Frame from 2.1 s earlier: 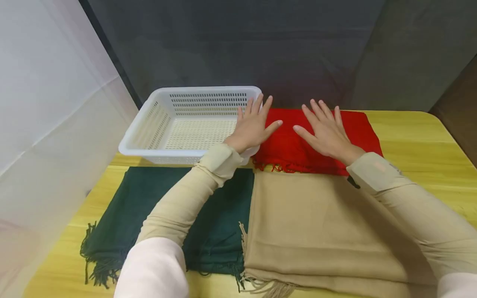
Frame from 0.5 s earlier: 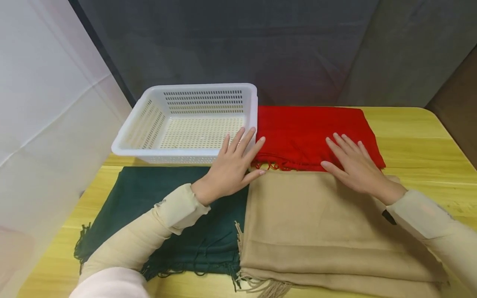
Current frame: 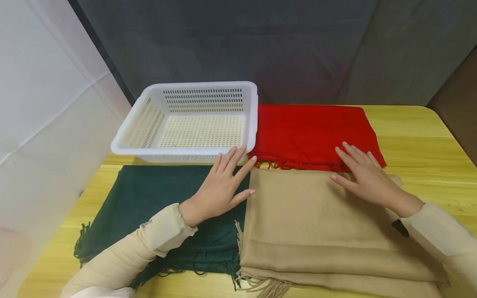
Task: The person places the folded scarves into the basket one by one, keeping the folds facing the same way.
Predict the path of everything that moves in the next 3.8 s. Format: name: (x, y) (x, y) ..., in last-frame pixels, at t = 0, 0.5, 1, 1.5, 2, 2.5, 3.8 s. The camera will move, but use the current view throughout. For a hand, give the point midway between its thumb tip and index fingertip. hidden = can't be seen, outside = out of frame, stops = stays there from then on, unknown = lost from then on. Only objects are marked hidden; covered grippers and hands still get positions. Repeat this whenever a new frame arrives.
left hand: (244, 175) (243, 187) (244, 197) (242, 199) (242, 200) (245, 200) (258, 205)
right hand: (322, 165) (337, 173) (355, 182) (364, 190) (377, 198) (378, 208) (375, 208)

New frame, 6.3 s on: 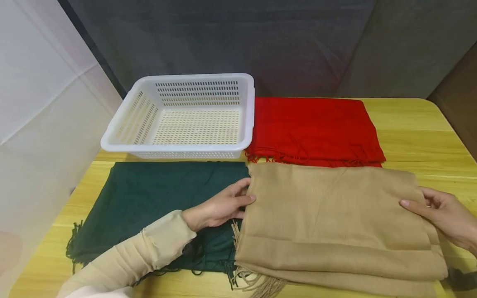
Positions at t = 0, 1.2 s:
beige folded scarf: (337, 221) (348, 202)
left hand: (249, 189) (240, 179)

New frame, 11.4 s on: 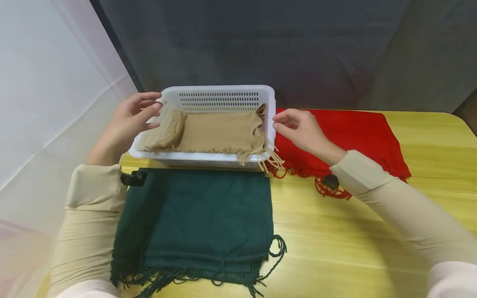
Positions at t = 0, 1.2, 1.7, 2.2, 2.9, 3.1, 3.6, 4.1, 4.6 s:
dark green folded scarf: (197, 222) (197, 222) (197, 222) (192, 221) (189, 220) (189, 221) (189, 221) (191, 222) (208, 225)

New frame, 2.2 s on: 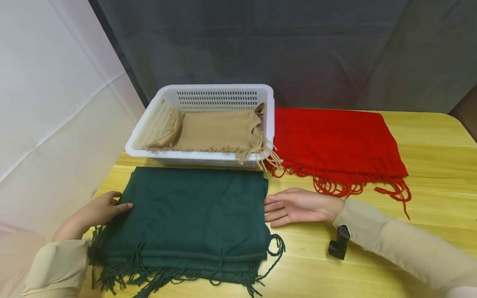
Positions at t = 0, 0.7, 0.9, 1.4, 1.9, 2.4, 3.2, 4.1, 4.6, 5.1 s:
dark green folded scarf: (190, 220) (187, 220) (187, 220) (187, 220) (190, 221) (206, 224) (243, 230) (277, 237) (288, 240) (286, 239)
left hand: (118, 198) (122, 201) (124, 202) (122, 209) (120, 214) (132, 218) (163, 221) (193, 230) (204, 232) (205, 222)
right hand: (256, 201) (248, 209) (245, 216) (240, 222) (253, 222) (273, 225) (302, 234) unknown

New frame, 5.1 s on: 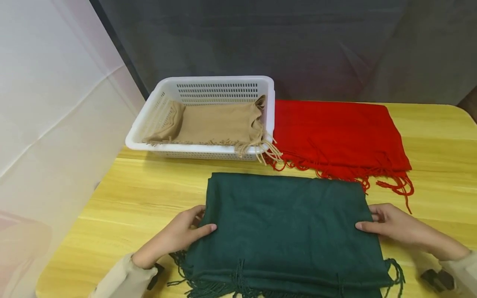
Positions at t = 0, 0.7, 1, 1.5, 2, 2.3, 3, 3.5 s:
dark green folded scarf: (285, 233) (285, 231) (285, 231) (285, 230) (287, 229) (290, 229) (292, 225) (284, 201)
left hand: (204, 215) (205, 194) (208, 197) (209, 195) (207, 197) (202, 202) (190, 209) (175, 188)
right hand: (343, 220) (345, 198) (343, 197) (338, 201) (341, 199) (344, 198) (359, 196) (355, 177)

